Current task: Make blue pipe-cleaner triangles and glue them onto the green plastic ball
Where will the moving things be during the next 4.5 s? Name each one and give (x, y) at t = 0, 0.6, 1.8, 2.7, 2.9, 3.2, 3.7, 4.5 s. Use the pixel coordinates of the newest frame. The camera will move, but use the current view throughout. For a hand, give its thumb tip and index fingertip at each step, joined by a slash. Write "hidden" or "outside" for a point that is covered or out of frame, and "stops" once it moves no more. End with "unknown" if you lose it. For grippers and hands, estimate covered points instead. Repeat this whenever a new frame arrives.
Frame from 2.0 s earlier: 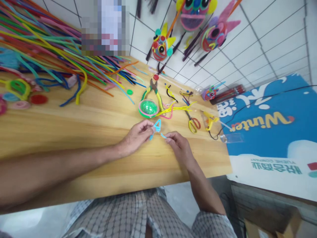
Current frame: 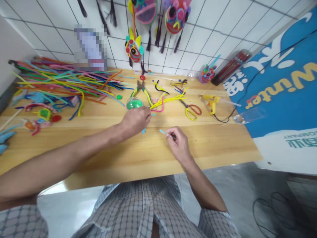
blue pipe-cleaner triangle: (142, 122) (142, 123) (145, 125) (145, 126) (145, 126) (145, 126) stops
short blue pipe-cleaner strip: (163, 132) (159, 125) (156, 126) (153, 127) (153, 127) (153, 128) stops
left hand: (150, 115)/(149, 119) (142, 119)/(142, 122) (145, 126)/(145, 126) (145, 127)/(145, 127) (145, 128)/(145, 127) (146, 128)/(146, 128) (145, 129)/(146, 129) (147, 131)/(144, 135)
right hand: (168, 134)/(166, 135) (155, 125)/(155, 127) (152, 127)/(152, 128) (151, 127)/(152, 128) (150, 128)/(151, 128) (152, 129)/(151, 130) (150, 129)/(151, 130) (150, 131)/(150, 133)

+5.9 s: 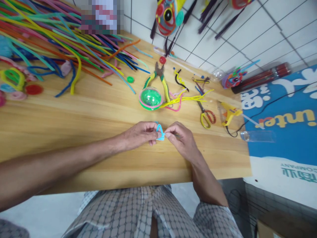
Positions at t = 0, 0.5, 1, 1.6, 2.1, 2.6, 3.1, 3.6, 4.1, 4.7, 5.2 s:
blue pipe-cleaner triangle: (160, 133) (161, 130) (188, 131) (227, 119) (229, 119) (223, 114) (223, 111) (222, 115) (220, 115) (216, 113) (208, 113)
short blue pipe-cleaner strip: (167, 133) (174, 130) (237, 126) hidden (247, 131) (238, 125) (236, 124) (214, 142) (203, 148) (195, 147) (212, 118)
left hand: (163, 137)/(160, 138) (165, 135)/(161, 134) (199, 143)/(182, 138) (238, 133)/(214, 130) (245, 133)/(230, 133) (238, 130)/(230, 108) (239, 128)/(224, 115) (244, 131)/(219, 119) (245, 135)/(221, 122) (250, 138)/(219, 120) (221, 125)/(201, 116)
right hand: (167, 134)/(166, 136) (172, 135)/(175, 133) (201, 144)/(208, 140) unknown

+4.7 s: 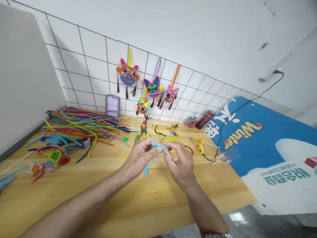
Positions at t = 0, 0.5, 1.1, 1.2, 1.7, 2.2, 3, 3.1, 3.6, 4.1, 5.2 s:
blue pipe-cleaner triangle: (157, 145) (159, 146) (164, 142) (165, 140) (161, 141) (162, 142) (163, 146) (164, 150) (166, 151) (166, 152) (164, 149)
short blue pipe-cleaner strip: (154, 159) (161, 147) (157, 145) (152, 148) (144, 147) (146, 135) (158, 134) (161, 137) (169, 135) (167, 136) (159, 136)
left hand: (165, 149)/(162, 147) (163, 149)/(159, 148) (166, 156)/(160, 160) (170, 162)/(165, 170) (159, 145)/(158, 148) (158, 142)/(157, 147) (165, 148)/(161, 153) (168, 152)/(161, 157) (165, 149)/(159, 159) (165, 150)/(158, 159) (164, 149)/(163, 153)
right hand: (165, 148)/(162, 145) (165, 148)/(162, 147) (169, 140)/(167, 143) (170, 140)/(168, 142) (164, 143)/(162, 146) (162, 145)/(163, 149) (167, 143)/(165, 142) (165, 144)/(163, 143) (166, 142)/(167, 147) (165, 144)/(166, 148) (163, 147)/(163, 144)

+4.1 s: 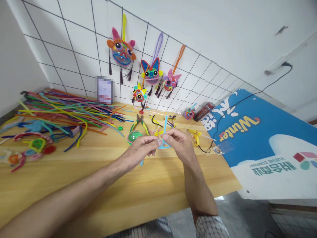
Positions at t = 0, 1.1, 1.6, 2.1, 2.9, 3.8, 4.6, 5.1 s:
blue pipe-cleaner triangle: (164, 144) (162, 141) (161, 143) (154, 137) (157, 133) (156, 133) stops
short blue pipe-cleaner strip: (165, 128) (157, 126) (165, 130) (163, 144) (168, 144) (168, 139) (169, 135) (169, 134)
left hand: (163, 142)/(155, 151) (162, 141)/(160, 145) (160, 143)/(157, 148) (154, 134)/(154, 139) (155, 129)/(154, 139) (157, 131)/(157, 133) (153, 129)/(155, 134) (158, 132)/(156, 133)
right hand: (163, 136)/(164, 140) (161, 139)/(161, 135) (161, 136)/(163, 140) (158, 139)/(155, 136) (163, 139)/(157, 135) (159, 136)/(160, 137) (161, 133)/(161, 134) (158, 133)/(158, 134)

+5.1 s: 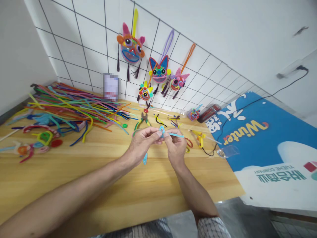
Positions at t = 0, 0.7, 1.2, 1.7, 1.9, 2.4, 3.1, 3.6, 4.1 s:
blue pipe-cleaner triangle: (162, 132) (160, 132) (163, 135) (166, 133) (168, 136) stops
short blue pipe-cleaner strip: (175, 135) (171, 129) (168, 128) (172, 127) (173, 127) (167, 128) (165, 132) (166, 125) (166, 126)
left hand: (165, 133)/(163, 133) (164, 132)/(163, 133) (167, 136)/(164, 137) (172, 138)/(166, 135) (175, 141)/(168, 138) (172, 141)/(169, 140) (171, 141)/(162, 139) (171, 134)/(166, 133) (170, 134)/(166, 134)
right hand: (165, 133)/(165, 134) (166, 130)/(165, 131) (167, 130)/(166, 131) (171, 137)/(169, 136) (174, 138)/(170, 138) (173, 139)/(169, 138) (171, 137)/(169, 141) (173, 134)/(170, 138) (169, 136)/(169, 140)

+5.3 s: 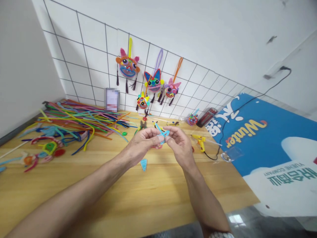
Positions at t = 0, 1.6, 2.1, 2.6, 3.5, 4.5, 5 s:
blue pipe-cleaner triangle: (164, 136) (151, 127) hidden hidden (148, 141) (158, 143) (162, 151)
short blue pipe-cleaner strip: (159, 130) (149, 123) hidden hidden (149, 134) (154, 135) (159, 142)
left hand: (166, 137)/(161, 137) (152, 128)/(148, 130) unknown
right hand: (166, 137)/(163, 129) (166, 138)/(162, 133) (164, 146)/(160, 139) (164, 149)/(159, 142) (152, 141)/(151, 136) (174, 131)/(175, 120) (191, 130)/(193, 125)

